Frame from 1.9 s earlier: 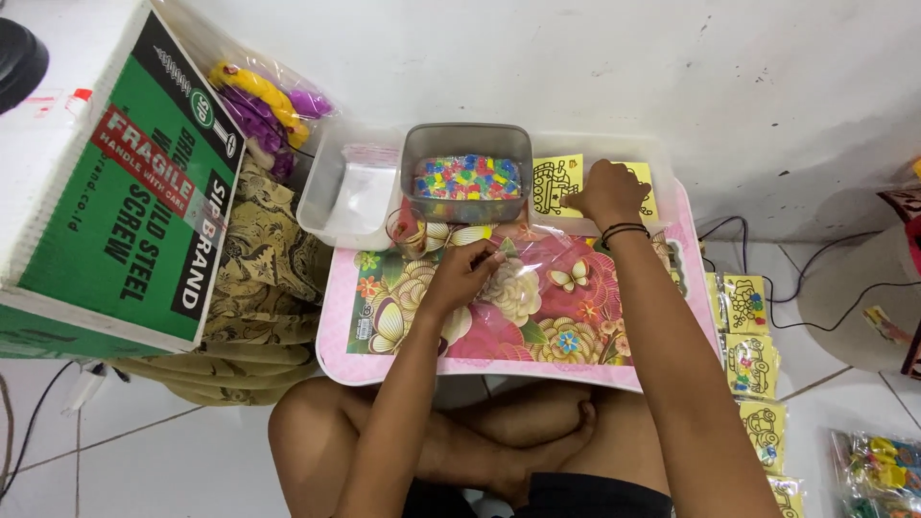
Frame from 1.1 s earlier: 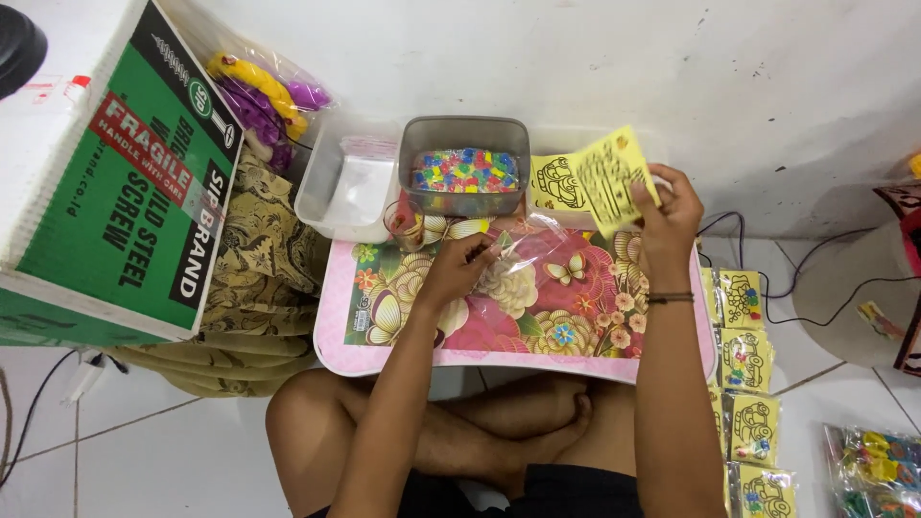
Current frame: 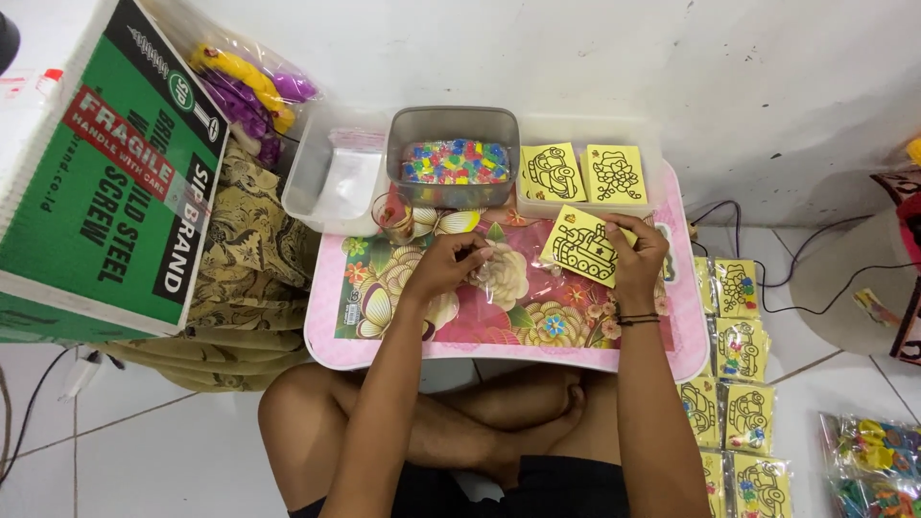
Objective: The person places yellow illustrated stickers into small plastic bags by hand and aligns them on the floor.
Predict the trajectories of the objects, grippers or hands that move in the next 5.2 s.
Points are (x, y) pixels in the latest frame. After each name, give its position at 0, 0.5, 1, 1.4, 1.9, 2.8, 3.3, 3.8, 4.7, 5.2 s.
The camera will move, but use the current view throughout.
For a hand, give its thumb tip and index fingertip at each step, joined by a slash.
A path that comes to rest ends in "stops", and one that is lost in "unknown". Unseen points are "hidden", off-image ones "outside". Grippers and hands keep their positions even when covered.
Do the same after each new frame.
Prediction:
yellow tank sticker card: (584, 246) (579, 254) (565, 267) (552, 267) (555, 272) (556, 275) (561, 259) (548, 252) (529, 254) (519, 248)
small clear plastic bag: (518, 268) (517, 271) (524, 274) (525, 270) (527, 272) (529, 276) (532, 257) (531, 250) stops
left hand: (488, 253)/(487, 261) (488, 253)/(488, 261) (490, 258)/(492, 263) (491, 258)/(493, 262) (493, 255)/(500, 251) (496, 260)/(502, 254) (488, 249)/(486, 219) (488, 254)/(492, 253) (488, 254)/(482, 259) (491, 254)/(479, 254)
right hand: (605, 226)/(604, 216) (593, 230)/(595, 221) (577, 239)/(584, 222) (577, 254)/(578, 215) (566, 270)/(559, 222) (552, 271)/(552, 219) (579, 254)/(576, 203) (567, 251)/(579, 204) (573, 245)/(583, 207) (575, 246)/(577, 213)

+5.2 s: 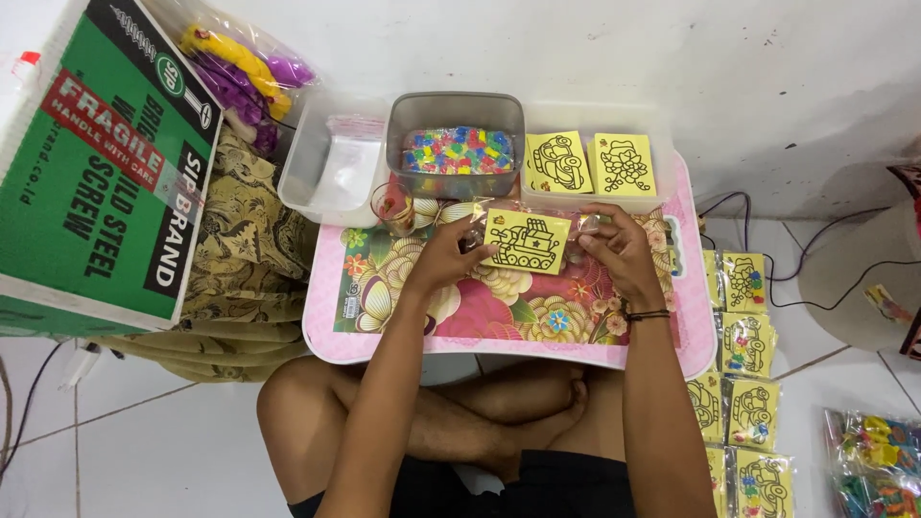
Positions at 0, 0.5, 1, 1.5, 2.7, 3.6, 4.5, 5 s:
left hand: (497, 248)/(484, 248) (497, 256)/(495, 231) (487, 230)/(496, 225) (481, 222)/(494, 219) (487, 241)/(498, 235) (490, 246)/(502, 239) (488, 251)/(499, 235) (482, 236)/(490, 227)
right hand: (582, 240)/(585, 206) (573, 251)/(570, 219) (578, 247)/(572, 208) (586, 234)/(587, 200) (569, 260)/(571, 253) (568, 255)/(572, 249) (567, 249)/(565, 226) (621, 220)/(612, 237)

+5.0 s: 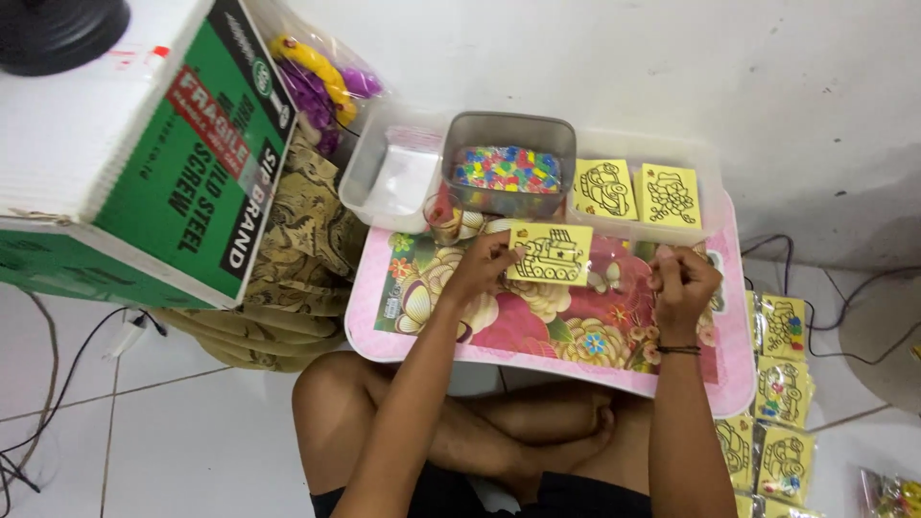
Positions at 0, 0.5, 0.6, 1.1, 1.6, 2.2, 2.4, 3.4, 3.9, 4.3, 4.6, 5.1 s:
yellow tank sticker card: (550, 253) (537, 257) (536, 266) (568, 246) (543, 260) (542, 249) stops
small clear plastic bag: (567, 256) (545, 259) (543, 268) (580, 249) (556, 262) (559, 252) (560, 254) stops
thin wooden stick: hidden hidden hidden hidden (446, 218) (643, 232) (657, 259) hidden hidden hidden hidden hidden
left hand: (520, 254)/(529, 246) (524, 250)/(522, 259) (516, 246)/(516, 259) (517, 274)/(517, 257) (516, 248)/(521, 241) (516, 249)/(524, 243) (517, 248)/(525, 244) (520, 254)/(532, 245) (527, 269)/(535, 242) stops
right hand: (661, 252)/(651, 268) (523, 214)/(516, 207) (491, 218)/(475, 200) (461, 231)/(451, 221) (462, 216)/(454, 216) (661, 236)/(660, 228) (674, 264)/(668, 255) (586, 263)/(588, 254) (582, 266)/(581, 265) (583, 263)/(581, 262) (588, 255)/(587, 249) (594, 244)/(592, 242)

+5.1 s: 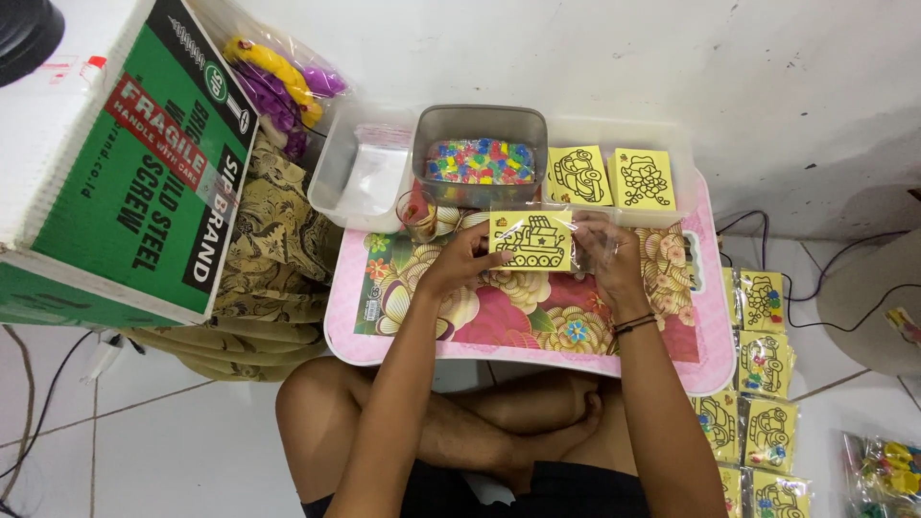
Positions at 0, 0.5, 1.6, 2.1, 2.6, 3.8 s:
small clear plastic bag: (548, 242) (549, 241) (539, 227) (538, 227) (539, 228) (535, 256)
left hand: (510, 259)/(514, 234) (510, 258)/(514, 233) (506, 244)/(504, 212) (506, 245)/(502, 213) (505, 248)/(502, 212) (507, 265)/(514, 240)
right hand: (575, 231)/(573, 228) (577, 230)/(574, 232) (599, 220)/(549, 227) (600, 224)/(555, 233) (611, 227)/(553, 238) (466, 168)/(479, 181)

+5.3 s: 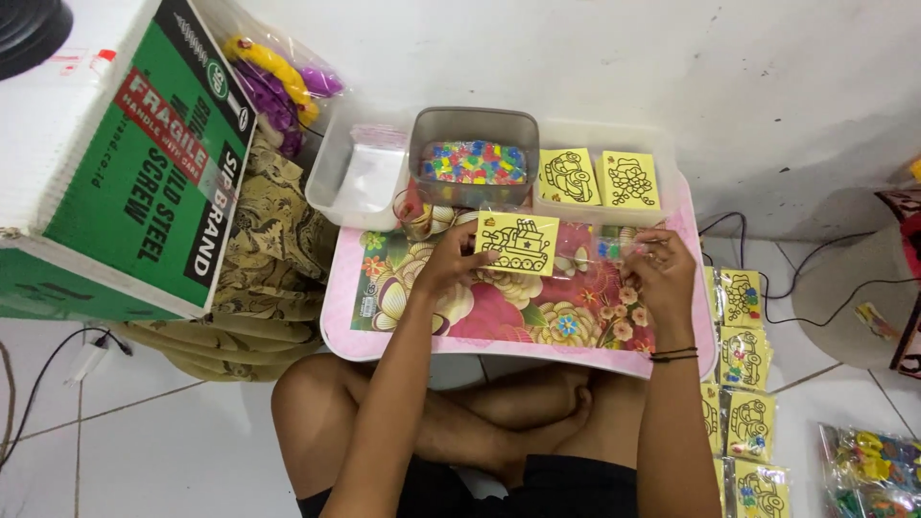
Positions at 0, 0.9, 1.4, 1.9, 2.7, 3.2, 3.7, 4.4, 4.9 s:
yellow tank sticker card: (517, 243) (518, 250) (521, 255) (516, 260) (521, 257) (516, 268) (519, 263) (525, 247) (530, 263)
small clear plastic bag: (534, 246) (538, 251) (538, 254) (534, 262) (539, 257) (533, 269) (537, 265) (537, 242) (533, 252)
small packet of colorful pieces: (616, 250) (561, 246) (522, 249) (522, 258) (519, 243) (514, 254) (511, 249) (504, 245) (517, 279)
left hand: (495, 258)/(499, 235) (498, 263)/(503, 238) (501, 270)/(504, 244) (500, 255)/(502, 257) (508, 257)/(499, 263) (500, 253)/(495, 264) (498, 255)/(495, 264) (494, 247)/(493, 233) (497, 242)/(500, 238)
right hand: (628, 255)/(640, 239) (563, 243)/(587, 218) (536, 250)/(541, 237) (538, 252)/(540, 244) (541, 253)/(549, 254) (531, 258)/(545, 262) (526, 260)/(533, 251) (610, 224)/(564, 228) (556, 243)/(557, 243)

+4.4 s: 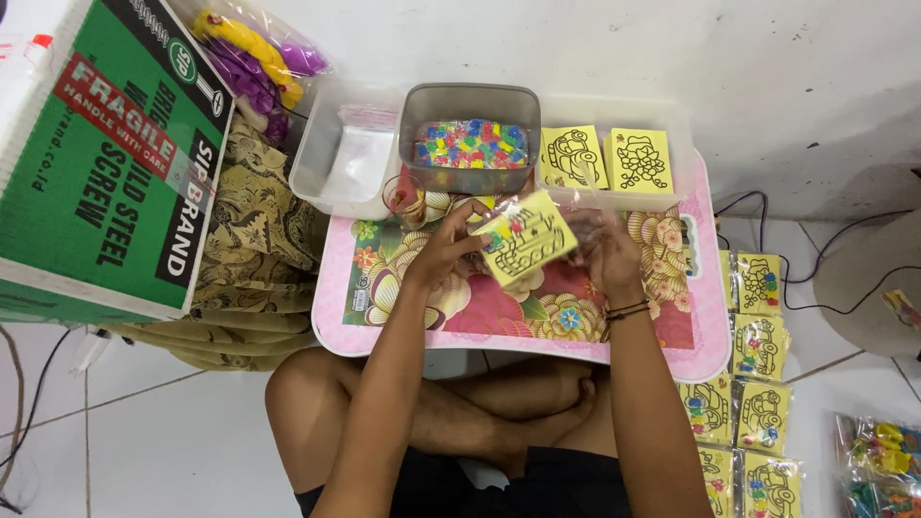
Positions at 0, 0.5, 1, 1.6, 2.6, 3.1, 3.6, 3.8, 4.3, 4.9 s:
yellow tank sticker card: (524, 237) (529, 254) (519, 263) (523, 256) (524, 258) (527, 256) (526, 258) (526, 257) (526, 258) (527, 249)
small clear plastic bag: (537, 232) (533, 243) (521, 251) (524, 249) (521, 255) (524, 253) (525, 255) (525, 254) (524, 255) (525, 246)
small packet of colorful pieces: (502, 235) (515, 272) (513, 283) (518, 278) (521, 281) (523, 278) (522, 279) (522, 280) (523, 279) (519, 270)
left hand: (490, 239)/(490, 223) (492, 234)/(496, 229) (492, 234)/(478, 193) (496, 233)/(496, 211) (490, 221)/(492, 213) (493, 228)/(491, 209) (490, 230)/(490, 210) (486, 231)/(491, 209) (491, 231)/(493, 213) (492, 235)/(496, 236)
right hand: (617, 211)/(567, 215) (557, 233)/(559, 231) (550, 236)/(569, 219) (550, 232)/(550, 212) (554, 229)/(556, 224) (556, 226)/(558, 222) (556, 228)/(558, 224) (558, 229)/(558, 224) (557, 230)/(558, 225) (558, 221)/(559, 219)

